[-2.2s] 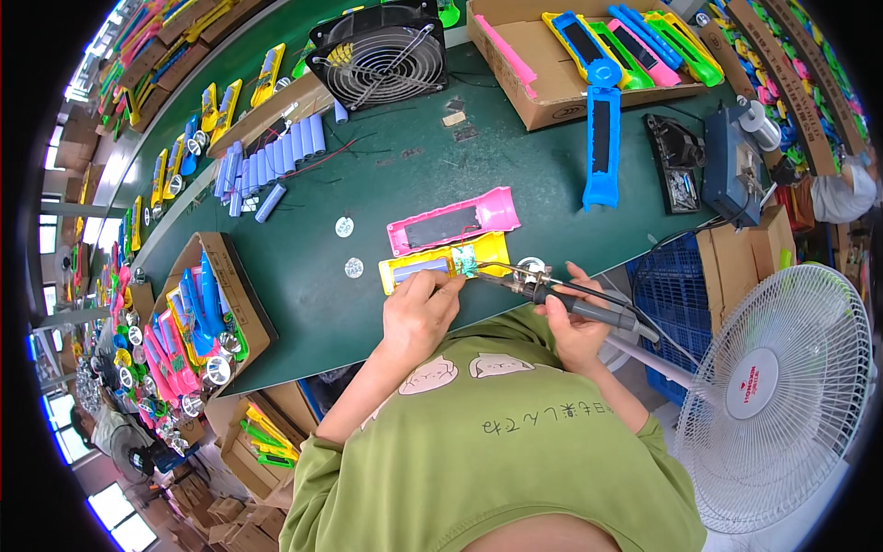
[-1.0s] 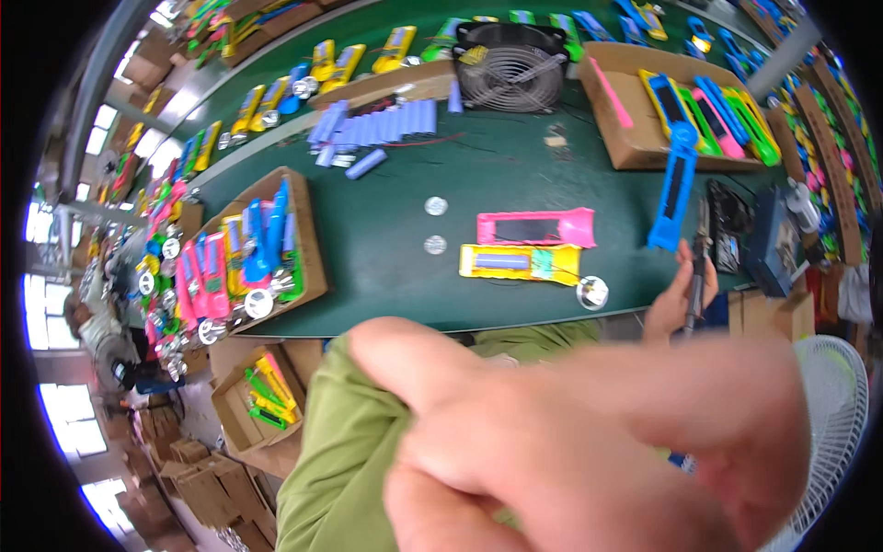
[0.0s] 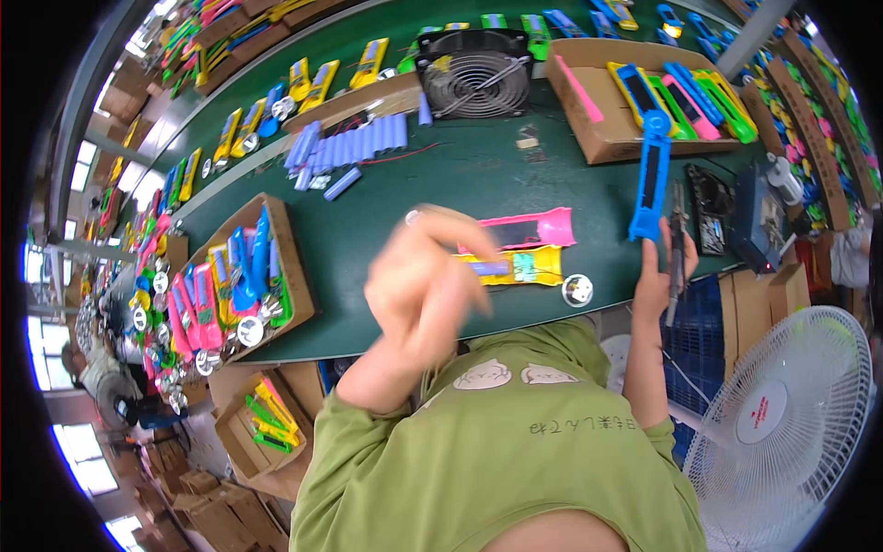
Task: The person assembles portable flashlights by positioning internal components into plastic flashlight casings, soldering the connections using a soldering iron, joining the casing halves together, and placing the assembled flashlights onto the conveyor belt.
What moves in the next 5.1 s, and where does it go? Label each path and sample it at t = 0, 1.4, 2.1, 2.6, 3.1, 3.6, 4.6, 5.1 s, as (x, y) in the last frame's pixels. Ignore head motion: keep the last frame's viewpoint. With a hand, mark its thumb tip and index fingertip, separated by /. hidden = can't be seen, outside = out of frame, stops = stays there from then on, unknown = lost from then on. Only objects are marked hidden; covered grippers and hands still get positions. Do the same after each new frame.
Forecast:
pink casing cover: (527, 230) outside stops
yellow casing with battery: (513, 266) (586, 6) outside stops
blue casing cover: (650, 186) (658, 204) (654, 206) (654, 210) (655, 211) (656, 211) (661, 205) (658, 204)
blue casing with battery: hidden hidden (587, 49) (510, 29) (434, 12) (425, 22) (150, 175) (181, 312)
green casing with battery: hidden hidden (526, 23) (526, 23) (432, 23) (439, 21) (162, 162) (191, 306)
green casing with battery: hidden hidden outside outside outside (461, 9) (170, 151) (199, 300)
left hand: (470, 281)/(483, 293) (552, 3)/outside (592, 47)/(556, 12) (522, 46)/(501, 35) (432, 40)/(413, 18) (439, 58)/(399, 27) (183, 172)/(173, 158) (204, 311)/(177, 302)
right hand: (648, 243)/(677, 231) (653, 256)/(676, 229) (642, 263)/(669, 242) (642, 265)/(668, 243) (643, 264)/(667, 242) (647, 260)/(670, 237) (663, 244)/(682, 221) (656, 239)/(672, 216)

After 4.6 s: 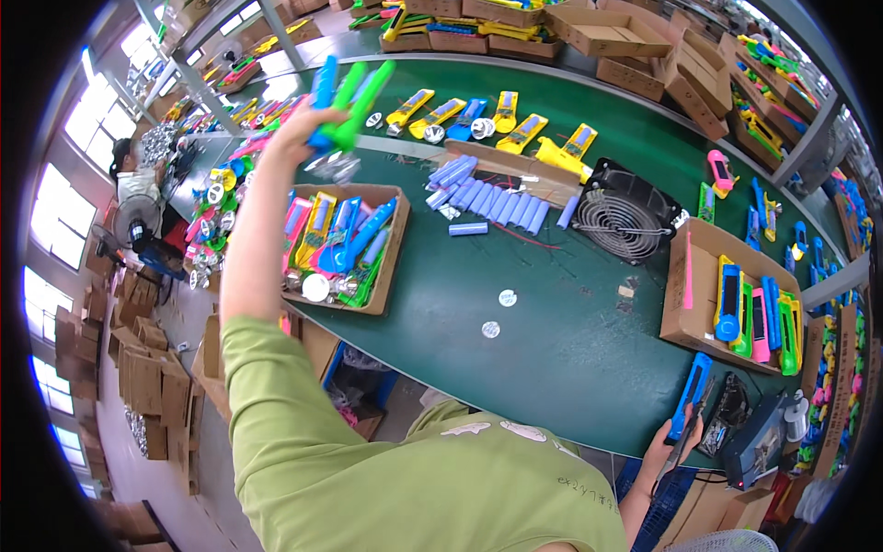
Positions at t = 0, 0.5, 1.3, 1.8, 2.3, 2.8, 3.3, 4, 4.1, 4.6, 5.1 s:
soldering iron: (686, 431) (677, 440) (675, 435) (675, 440) (675, 441) (674, 437) (626, 379) (619, 405) (616, 399) (607, 421) (610, 388)
blue casing cover: (691, 393) (689, 391) (684, 399) (681, 408) (681, 412) (671, 396) (600, 344) (605, 352) (605, 351) (575, 367) (561, 362)
blue casing with battery: (323, 99) (258, 218) (261, 225) stops
green casing with battery: (344, 99) (271, 222) (277, 228) stops
green casing with battery: (364, 103) (283, 224) (288, 230) stops
yellow casing with battery: (563, 159) (563, 159) (563, 165) (632, 144) (669, 179) stops
yellow casing with battery: (521, 134) (521, 134) (521, 134) (521, 134) (515, 150) (539, 125) (531, 349) (547, 368) (553, 370) (544, 373) (544, 373)
left hand: (347, 116)/(342, 93) (276, 231)/(256, 203) (556, 177)/(559, 168) (632, 159)/(615, 139) (546, 131)/(528, 120) (547, 118)/(545, 88) (508, 322)/(505, 317) (563, 401)/(569, 399) (567, 400)/(569, 399) (535, 338)/(536, 337) (535, 345)/(532, 346)
right hand: (673, 423)/(699, 414) (671, 417)/(694, 407) (663, 429)/(688, 421) (661, 434)/(685, 427) (660, 436)/(687, 430) (660, 431)/(686, 423) (613, 382)/(632, 360) (614, 404)/(629, 391) (610, 401)/(623, 390) (585, 413)/(604, 398) (597, 378)/(600, 375)

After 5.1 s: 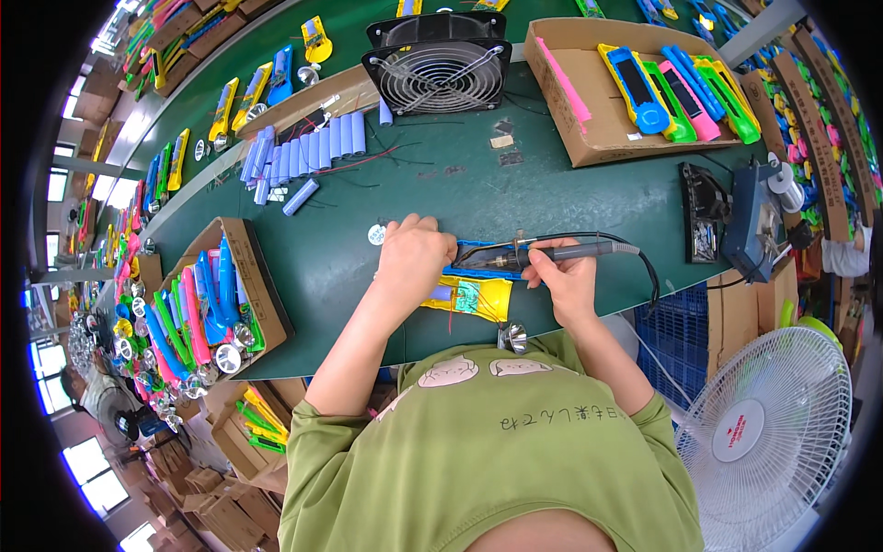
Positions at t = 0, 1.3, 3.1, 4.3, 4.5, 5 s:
soldering iron: (552, 254) (577, 274) (579, 256) (507, 287) (507, 286) (524, 261)
blue casing cover: (483, 257) (496, 259) (457, 254) (456, 251) (455, 251) (461, 231)
yellow casing with battery: (455, 295) (455, 295) (455, 295) (447, 293) (446, 294) (463, 270)
left hand: (444, 256)/(441, 259) (439, 255)/(439, 255) (465, 259)/(467, 260) (466, 259)/(466, 256) (467, 260)/(466, 257) (461, 308)/(471, 296)
right hand: (531, 252)/(532, 246) (547, 286)/(566, 251) (553, 260)/(557, 247) (485, 316)/(507, 261) (484, 317)/(505, 255) (512, 284)/(515, 224)

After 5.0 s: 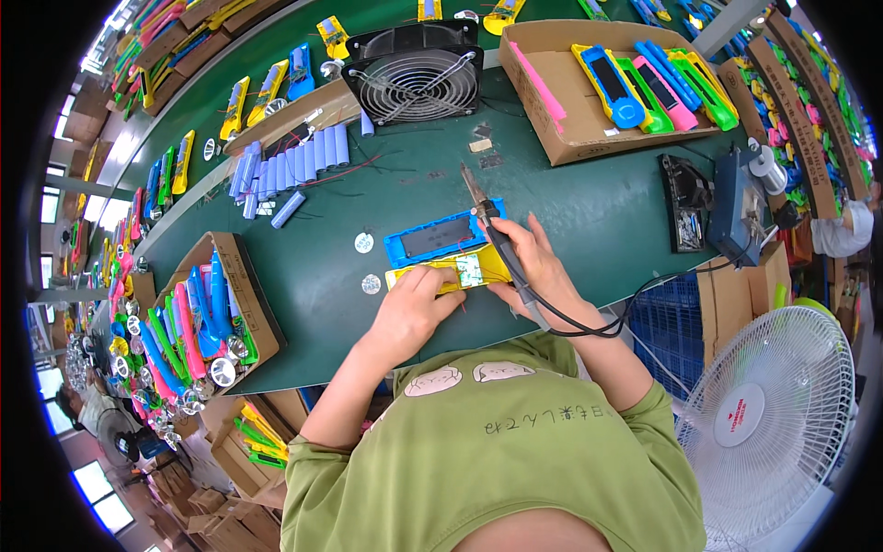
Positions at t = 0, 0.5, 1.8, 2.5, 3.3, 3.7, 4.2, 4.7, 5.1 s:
soldering iron: (508, 259) (560, 318) (576, 300) (576, 307) (573, 314) (569, 312) (579, 305) (611, 294) (639, 278)
blue casing cover: (444, 235) (446, 232) (446, 232) (446, 232) (446, 232) (446, 232) (446, 232) (445, 226) (450, 257)
left hand: (448, 310)/(458, 298) (466, 290)/(467, 284) (454, 287)/(451, 283) (390, 323)/(403, 309) (457, 299)/(467, 285) (458, 301)/(463, 288) (457, 299)/(465, 287) (388, 235)/(393, 216) (425, 295)/(407, 280)
right hand: (497, 284)/(496, 223) (532, 318)/(547, 301) (550, 300)/(559, 286) (551, 306)/(562, 288) (549, 308)/(561, 296) (541, 307)/(552, 295) (553, 303)/(563, 286) (592, 284)/(602, 272) (624, 269)/(634, 258)

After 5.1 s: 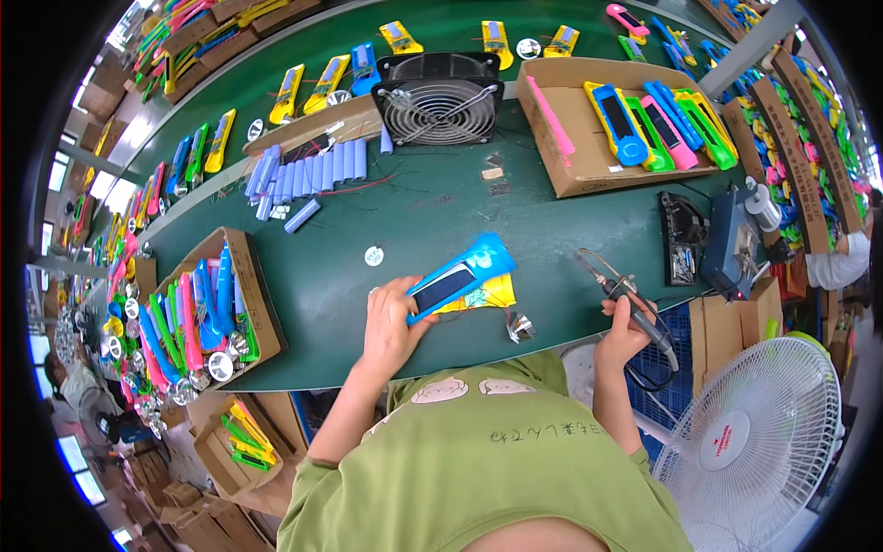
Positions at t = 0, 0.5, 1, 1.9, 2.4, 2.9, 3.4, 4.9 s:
soldering iron: (633, 309) (647, 305) (644, 302) (656, 137) (673, 127) (682, 170) (573, 265) (561, 337)
blue casing cover: (455, 279) (389, 30) (355, 25) (354, 35) stops
yellow casing with battery: (466, 297) (407, 40) (367, 33) (379, 33) stops
blue casing with battery: (364, 69) (364, 69) (364, 69) (445, 246) (429, 306) (428, 330) stops
blue casing cover: (618, 123) (618, 123) (618, 123) (618, 123) (618, 108) (576, 191) (459, 264) (347, 241)
yellow casing cover: (600, 117) (600, 117) (600, 117) (600, 117) (600, 117) (580, 105) (439, 201) (474, 303)
left hand: (428, 313)/(413, 297) (367, 61)/(331, 54) (352, 56)/(360, 37) (437, 276)/(463, 214) (443, 317)/(450, 297) (459, 322)/(457, 315) (446, 294)/(452, 271) (431, 330)/(440, 299)
right hand: (620, 299)/(630, 290) (635, 292)/(643, 287) (635, 292)/(649, 284) (638, 154)/(663, 115) (650, 137)/(660, 110) (636, 181)/(659, 143) (555, 246)/(566, 230) (531, 335)/(542, 318)

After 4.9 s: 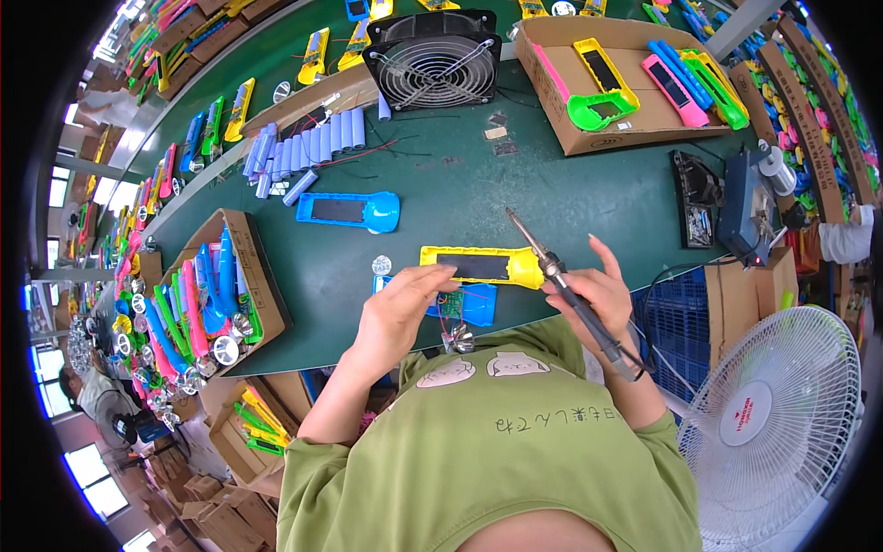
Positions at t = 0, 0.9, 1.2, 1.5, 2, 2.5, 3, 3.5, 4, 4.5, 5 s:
soldering iron: (575, 301) (537, 259) (534, 260) (546, 264) (561, 282) (558, 283) (529, 284) (574, 268) (564, 268) (527, 297) (522, 281)
blue casing with battery: (436, 299) (436, 299) (436, 299) (436, 299) (436, 299) (436, 299) (436, 299) (436, 299) (436, 299) (436, 299) (457, 286)
yellow casing cover: (481, 266) (466, 268) (466, 269) (469, 269) (481, 270) (484, 269) (450, 266) (449, 266) (449, 265) (449, 266) (457, 247)
left hand: (438, 297)/(446, 264) (432, 268)/(432, 268) (431, 267)/(429, 268) (429, 267)/(429, 269) (425, 265)/(426, 266) (460, 311)/(472, 299) (458, 276)/(462, 269) (457, 268)/(456, 268) (456, 266)/(454, 267) (456, 266)/(456, 267) (446, 290)/(452, 278)
right hand: (544, 299)/(555, 281) (514, 259)/(516, 255) (510, 261)/(512, 255) (523, 265)/(525, 255) (533, 295)/(541, 264) (532, 297)/(532, 259) (506, 292)/(513, 254) (549, 272)/(554, 260) (543, 270)/(545, 259) (501, 314)/(518, 272) (496, 311)/(507, 249)

